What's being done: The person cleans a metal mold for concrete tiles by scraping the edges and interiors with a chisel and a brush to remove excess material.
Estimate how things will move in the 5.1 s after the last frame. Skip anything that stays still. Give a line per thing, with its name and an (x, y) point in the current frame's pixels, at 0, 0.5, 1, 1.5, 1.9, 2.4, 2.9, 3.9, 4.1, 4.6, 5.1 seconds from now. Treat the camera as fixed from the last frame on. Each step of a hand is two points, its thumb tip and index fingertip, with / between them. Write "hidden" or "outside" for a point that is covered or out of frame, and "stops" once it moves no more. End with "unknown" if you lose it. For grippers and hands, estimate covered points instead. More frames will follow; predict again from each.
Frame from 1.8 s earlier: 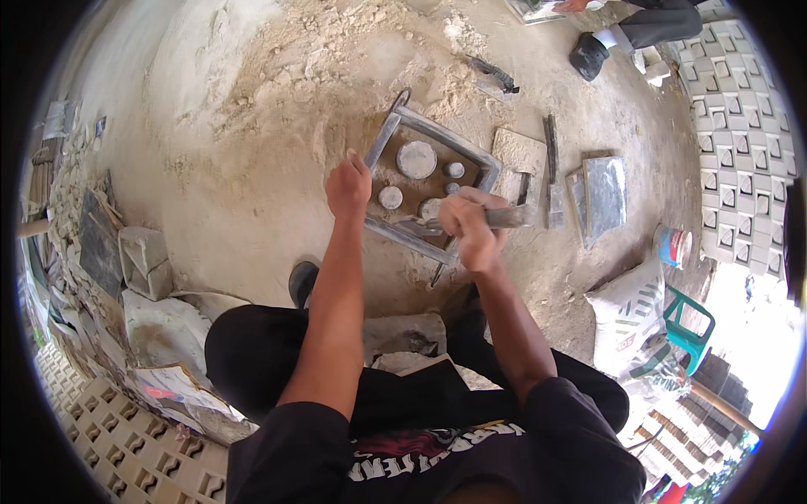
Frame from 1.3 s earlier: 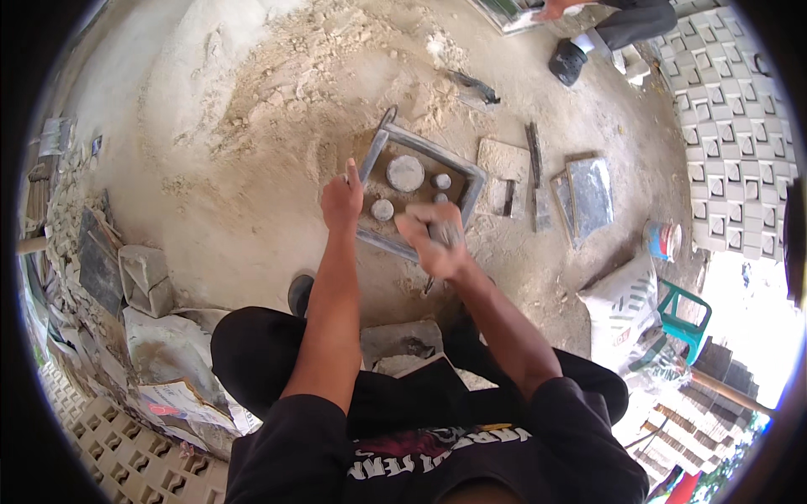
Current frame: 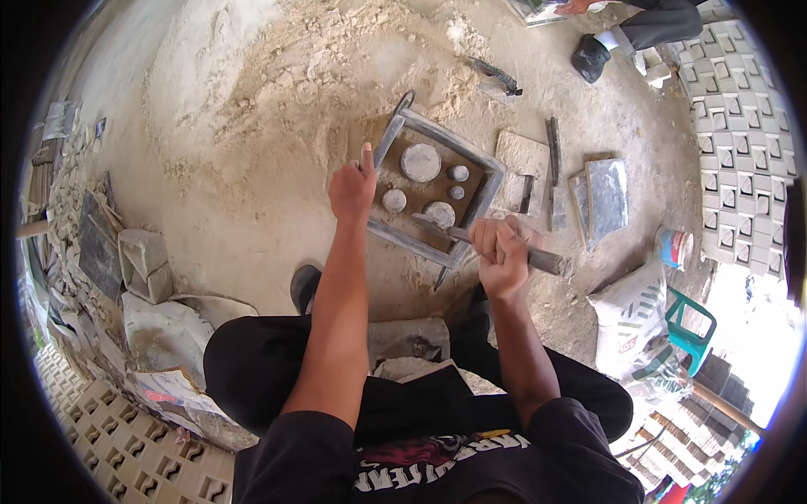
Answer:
metal chisel-like tamping tool: (485, 242) (471, 267) (492, 269) (464, 203) (434, 180) (420, 161) (429, 154) (483, 193) (495, 194) (510, 178) (497, 198)
left hand: (368, 148)/(360, 179) (366, 148)/(360, 178) (361, 150)/(357, 179) (363, 151)/(360, 179) (363, 150)/(362, 176) (348, 151)/(357, 176) stops
right hand: (505, 227)/(503, 255) (455, 253)/(464, 264) (474, 245)/(477, 271) (446, 169)/(442, 198) (402, 158)/(416, 179) (395, 161)/(424, 163) (395, 144)/(412, 164) (474, 184)/(482, 201) (493, 174)/(495, 201) (522, 140)/(501, 172) (502, 164)/(491, 201)

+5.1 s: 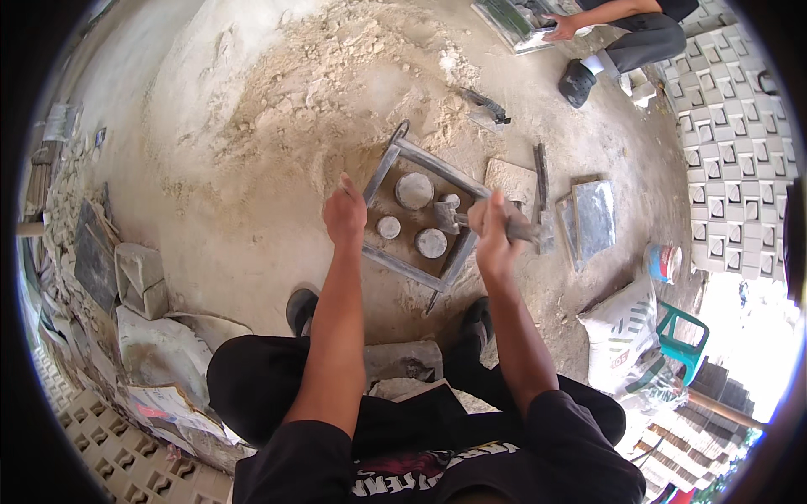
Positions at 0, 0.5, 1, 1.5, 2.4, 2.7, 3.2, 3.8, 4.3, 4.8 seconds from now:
metal chisel-like tamping tool: (487, 223) (468, 205) (461, 211) (459, 218) (430, 193) (440, 172) (422, 124) (446, 141) (460, 141) (435, 126)
right hand: (491, 191)/(481, 226) (440, 204)/(450, 222) (447, 215)/(470, 218) (455, 220)/(473, 222) (420, 167)/(427, 194) (433, 137)/(424, 166) (404, 107)/(411, 134) (439, 117)/(437, 130) (441, 121)/(444, 130) (418, 118)/(421, 119)

